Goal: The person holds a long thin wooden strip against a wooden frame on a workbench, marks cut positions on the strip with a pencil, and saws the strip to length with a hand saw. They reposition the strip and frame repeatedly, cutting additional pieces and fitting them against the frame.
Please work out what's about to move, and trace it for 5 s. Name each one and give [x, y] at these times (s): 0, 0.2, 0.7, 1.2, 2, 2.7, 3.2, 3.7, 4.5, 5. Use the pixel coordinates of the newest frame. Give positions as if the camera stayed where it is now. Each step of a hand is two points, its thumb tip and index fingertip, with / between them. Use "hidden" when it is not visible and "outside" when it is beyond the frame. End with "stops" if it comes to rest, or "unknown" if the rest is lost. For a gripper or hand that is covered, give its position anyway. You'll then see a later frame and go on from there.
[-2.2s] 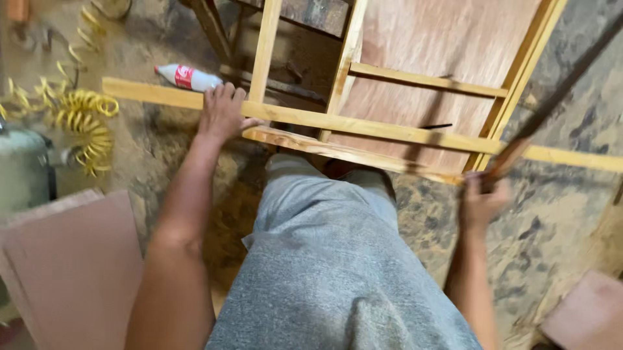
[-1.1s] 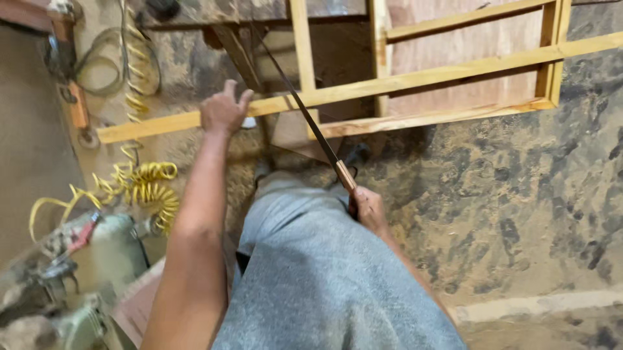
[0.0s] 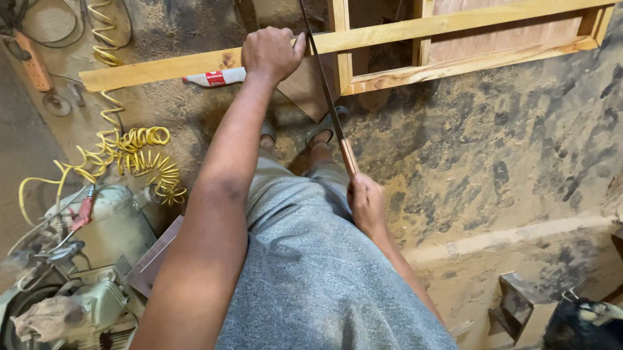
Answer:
hand saw with orange handle: [331, 105] [335, 116] [333, 106] [326, 69] [333, 139] [317, 51] [316, 48] [313, 50] [322, 125] [321, 122]
long wooden strip: [350, 39] [350, 41] [338, 43] [334, 45] [329, 50] [330, 47] stops
left hand: [304, 36]/[286, 44] [307, 35]/[289, 44] [309, 36]/[292, 43] [308, 39]/[291, 47] [306, 41]/[290, 50] [300, 40]/[286, 49] [301, 40]/[285, 52] [293, 33]/[281, 64] [291, 25]/[281, 48] [291, 24]/[282, 47]
right hand: [360, 176]/[353, 196] [365, 187]/[354, 209] [362, 176]/[353, 194] [350, 126]/[338, 143] [352, 204]/[339, 218] [331, 111]/[327, 120] [325, 108]/[324, 108] [330, 107]/[322, 122] [336, 184]/[322, 182] [330, 173]/[322, 184]

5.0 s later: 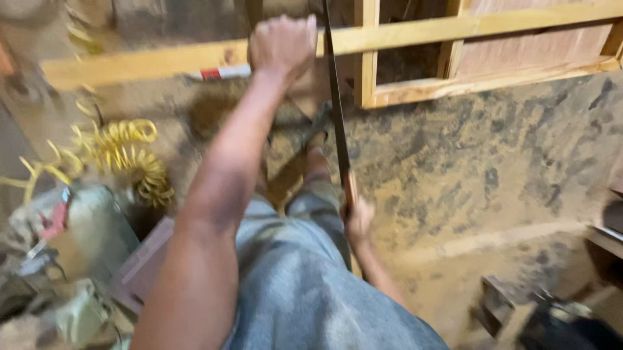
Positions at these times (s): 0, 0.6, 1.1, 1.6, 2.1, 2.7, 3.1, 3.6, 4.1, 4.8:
hand saw with orange handle: [340, 126] [332, 58] [330, 53] [330, 59] [329, 47] [325, 61] [323, 50] [325, 72] [321, 110] [364, 181]
long wooden strip: [350, 40] [353, 38] [352, 36] [350, 36] [350, 32] [349, 28] [345, 29] [351, 32] outside outside
short wooden strip with a knot: hidden hidden hidden hidden hidden hidden hidden hidden [184, 49] [446, 98]
left hand: [315, 15]/[301, 39] [310, 22]/[294, 53] [309, 15]/[293, 41] [310, 13]/[296, 38] [310, 13]/[293, 38] [305, 5]/[289, 30] [302, 7]/[289, 30] [300, 12]/[290, 34] [303, 36]/[293, 60] [595, 173]/outside
right hand: [349, 182]/[337, 193] [345, 129]/[338, 140] [336, 115]/[334, 123] [338, 131]/[337, 131] [335, 115]/[333, 125] [337, 136]/[333, 145] [333, 123]/[330, 131] [338, 145]/[335, 147] [338, 166]/[339, 155] [382, 200]/[370, 220]

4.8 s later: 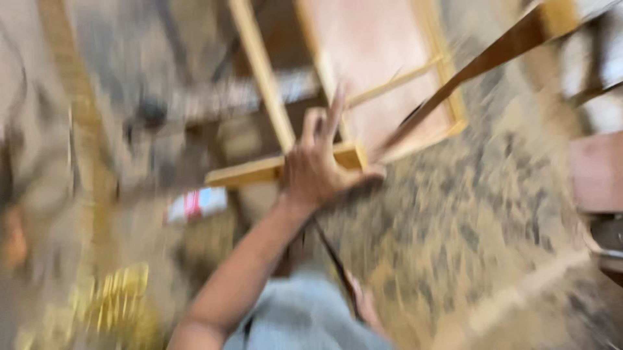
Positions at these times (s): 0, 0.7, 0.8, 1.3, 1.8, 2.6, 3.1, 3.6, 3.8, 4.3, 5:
hand saw with orange handle: [333, 258] [410, 259] [417, 264] [423, 270] [452, 234] [469, 8] [440, 35] stops
long wooden strip: [467, 73] [467, 73] [467, 73] [467, 73] [467, 73] [475, 95] [477, 109] [459, 117] [464, 121] [463, 130] [465, 134]
short wooden strip with a knot: [282, 167] [428, 208] [422, 209] [455, 144] [409, 29] [397, 24] [397, 24] [397, 24] [397, 24] [397, 24] hidden
left hand: [388, 182]/[337, 92] [469, 194]/[442, 153] [462, 202]/[431, 171] [472, 185]/[452, 158] [431, 69]/[430, 49] [428, 152]/[420, 141] [400, 147]/[401, 140] [366, 149]/[357, 138] [373, 151]/[358, 142] [375, 166]/[362, 159] [372, 171]/[360, 166]
right hand: [352, 269]/[352, 293] [406, 267]/[393, 290] [411, 272]/[399, 293] [416, 280]/[399, 297] [449, 264]/[434, 278] [432, 70]/[439, 68] [454, 114]/[452, 106] [441, 129]/[442, 116] [439, 132]/[445, 122] [447, 140]/[451, 130] [450, 143]/[452, 132]

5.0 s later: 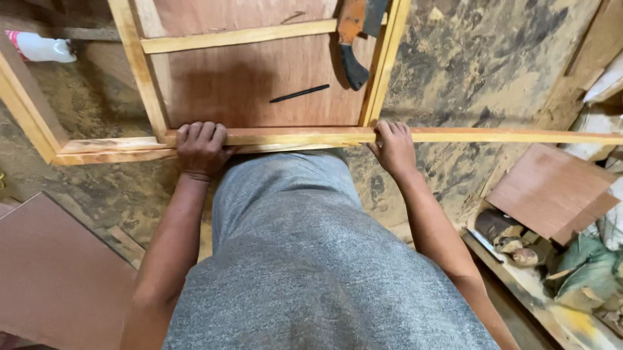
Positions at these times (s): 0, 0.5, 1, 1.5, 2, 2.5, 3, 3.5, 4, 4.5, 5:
hand saw with orange handle: [362, 19] [362, 19] [362, 19] [362, 19] [362, 19] [362, 19] [362, 19] [362, 19] [362, 19] outside outside
long wooden strip: [399, 135] [398, 135] [403, 137] [396, 136] [399, 137] [397, 137] [398, 138] [397, 137] [394, 134] [350, 126] [245, 94]
black pencil: [300, 93] [300, 93] [300, 93] [276, 62] [398, 132] [400, 111] [383, 111] [383, 110] [332, 105] [247, 53] [247, 53]
left hand: [239, 141]/[222, 130] [241, 140]/[220, 130] [242, 141]/[220, 132] [239, 141]/[217, 132] [243, 140]/[218, 134] [238, 142]/[217, 136] [234, 141]/[214, 134] [235, 140]/[213, 134] [234, 143]/[218, 128] [165, 139]/[149, 127] outside
right hand: [370, 142]/[378, 131] [346, 132]/[359, 117] [333, 112]/[335, 103] [283, 74]/[274, 54] [397, 131]/[391, 118] [374, 120]/[373, 118] [364, 124]/[364, 125] [364, 124]/[365, 126] [312, 121]/[316, 119] [329, 41]/[352, 20] [350, 54]/[347, 71]

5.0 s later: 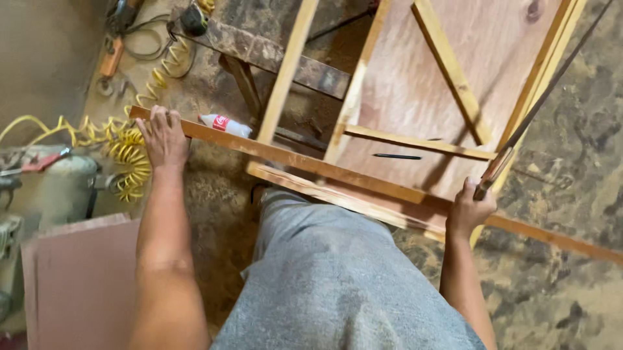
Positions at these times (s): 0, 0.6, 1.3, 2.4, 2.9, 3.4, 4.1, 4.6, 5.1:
hand saw with orange handle: [535, 107] [266, 156] [234, 146] [216, 184] [222, 185] [225, 190] [241, 135] [242, 131] [240, 129]
long wooden strip: [380, 187] [325, 155] [301, 149] [290, 149] [291, 150] [291, 151] [286, 142] [289, 142] [297, 146]
left hand: [182, 121]/[174, 112] [161, 105]/[143, 76] [255, 125]/[244, 126] [258, 131]/[250, 133] [260, 130]/[250, 133] [260, 126]/[252, 133] [259, 122]/[253, 128] [260, 119]/[253, 128] [258, 126]/[250, 135]
right hand: [472, 179]/[466, 190] [287, 236]/[293, 239] [240, 218]/[238, 229] [214, 268]/[204, 277] [224, 264]/[212, 262] [220, 268]/[210, 276] [254, 195]/[246, 200] [252, 193]/[249, 196] [256, 185]/[253, 189]

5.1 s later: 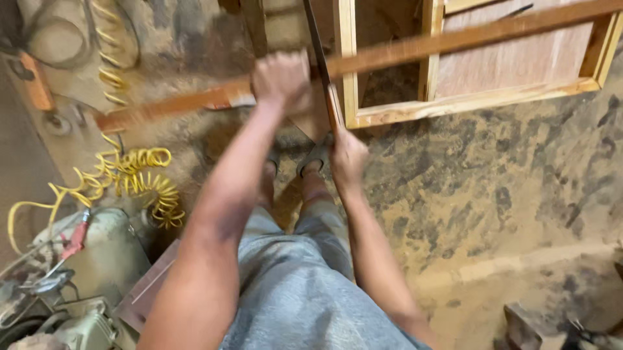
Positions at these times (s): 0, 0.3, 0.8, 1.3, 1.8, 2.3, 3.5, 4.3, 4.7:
hand saw with orange handle: [322, 68] [330, 107] [321, 45] [324, 53] [320, 51] [324, 57] [329, 103] [336, 150] [328, 108]
long wooden strip: [362, 61] [367, 80] [434, 2] [360, 28] [340, 31] [339, 32] [342, 39] [346, 27] [345, 31]
left hand: [302, 60]/[293, 78] [313, 54]/[299, 83] [302, 15]/[295, 35] [300, 13]/[291, 38] [296, 17]/[287, 49] [296, 9]/[288, 38] [296, 19]/[287, 50] [291, 6]/[282, 41] [293, 13]/[283, 49]
right hand: [341, 132]/[337, 138] [350, 181]/[342, 194] [354, 140]/[346, 155] [345, 134]/[345, 137] [342, 131]/[340, 141] [343, 132]/[338, 143] [346, 181]/[346, 168] [350, 215]/[346, 195] [348, 181]/[346, 164]

